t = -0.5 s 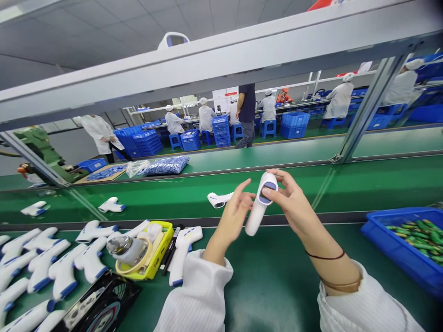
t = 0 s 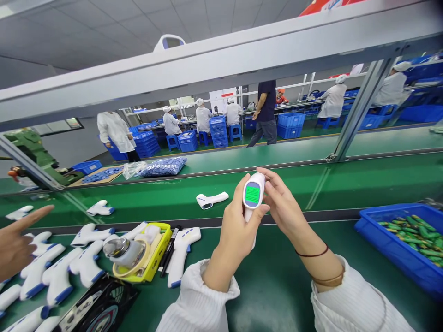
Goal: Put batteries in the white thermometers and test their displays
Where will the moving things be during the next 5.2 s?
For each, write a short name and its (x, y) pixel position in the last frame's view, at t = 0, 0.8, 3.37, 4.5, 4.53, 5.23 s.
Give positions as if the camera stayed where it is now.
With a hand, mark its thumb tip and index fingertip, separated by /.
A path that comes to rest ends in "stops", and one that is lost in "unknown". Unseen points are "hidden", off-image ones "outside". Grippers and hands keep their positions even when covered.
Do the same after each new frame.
white infrared thermometer: (253, 198) (268, 203) (179, 201) (191, 197) (192, 197) (246, 202)
left hand: (266, 201)/(250, 175) (281, 211)/(263, 180) (191, 186)/(189, 177) (203, 188)/(194, 178) (203, 188)/(194, 177) unknown
right hand: (264, 179)/(257, 170) (275, 181)/(269, 177) unknown

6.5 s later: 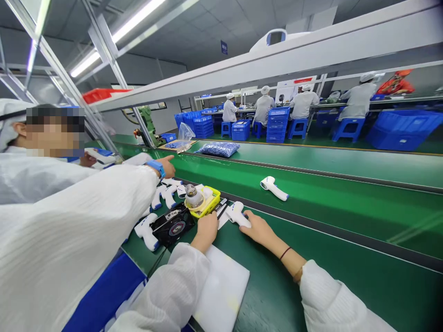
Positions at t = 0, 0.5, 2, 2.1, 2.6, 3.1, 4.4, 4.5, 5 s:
white infrared thermometer: (238, 216) (259, 228) (262, 257) stops
black pen: (223, 210) (231, 206) (291, 236) (289, 238) (290, 237) (291, 238) (296, 238) (294, 238) (301, 241)
left hand: (220, 222)/(215, 218) (224, 217)/(222, 216) (264, 250)/(259, 237) (264, 250)/(259, 236) (264, 250)/(259, 236) (264, 250)/(260, 236) (265, 250)/(259, 237) (264, 250)/(259, 237) (261, 231)/(261, 236)
right hand: (242, 227)/(242, 216) (265, 241)/(264, 227) (272, 242)/(278, 244) (271, 243)/(276, 245) (272, 243)/(277, 246) (273, 243)/(279, 245) (276, 241)/(281, 244) (275, 242)/(280, 245) (282, 226)/(275, 231)

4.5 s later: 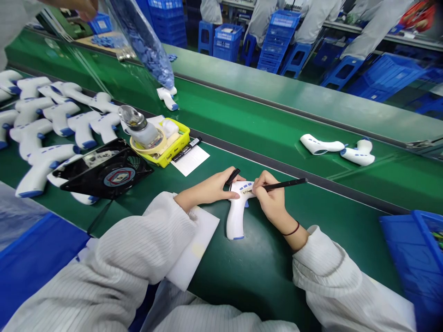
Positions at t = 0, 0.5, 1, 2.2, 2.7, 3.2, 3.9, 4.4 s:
white infrared thermometer: (237, 207) (239, 206) (239, 220) hidden hidden hidden hidden hidden
black pen: (279, 185) (290, 192) (289, 205) hidden hidden hidden hidden (220, 158)
white infrared thermometer: (320, 146) (320, 146) (320, 146) hidden hidden hidden (319, 168) (343, 211)
white infrared thermometer: (359, 154) (359, 154) (359, 154) (359, 154) hidden hidden (320, 183) (321, 224)
left hand: (241, 197)/(238, 183) (242, 178)/(241, 183) (257, 196)/(251, 201) unknown
right hand: (255, 188)/(261, 192) (272, 174)/(261, 180) (264, 189)/(256, 197) unknown

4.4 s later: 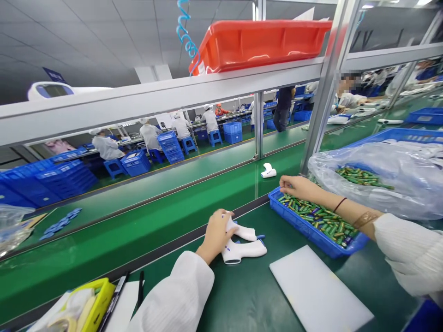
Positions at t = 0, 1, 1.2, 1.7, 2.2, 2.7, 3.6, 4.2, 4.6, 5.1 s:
white infrared thermometer: (237, 230) (173, 209) (173, 209) (179, 210) (179, 211) (179, 209) (200, 251) (178, 272) (178, 272) hidden
white infrared thermometer: (269, 172) (269, 172) (269, 172) (269, 172) (269, 172) (269, 172) (222, 190) (208, 206) (208, 214) (209, 215)
left hand: (239, 229)/(234, 221) (164, 206)/(157, 197) (165, 206)/(157, 197) (169, 206)/(163, 197) (169, 206)/(161, 197) (170, 207)/(166, 198) (199, 238)/(199, 225) (196, 217)/(190, 195) (199, 222)/(186, 198) (199, 222)/(188, 197)
right hand: (280, 190)/(283, 189) (215, 203)/(217, 210) (211, 209)/(209, 213) (219, 196)/(218, 198) (202, 207)/(206, 206) (197, 211)/(182, 205) (210, 198)/(210, 193) (196, 188)/(190, 191) (197, 195)/(194, 191) (199, 196)/(194, 192)

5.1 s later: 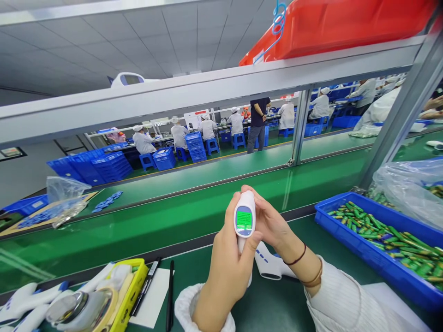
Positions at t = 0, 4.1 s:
white infrared thermometer: (244, 219) (193, 220)
left hand: (257, 226)/(238, 196) (270, 248)/(253, 249)

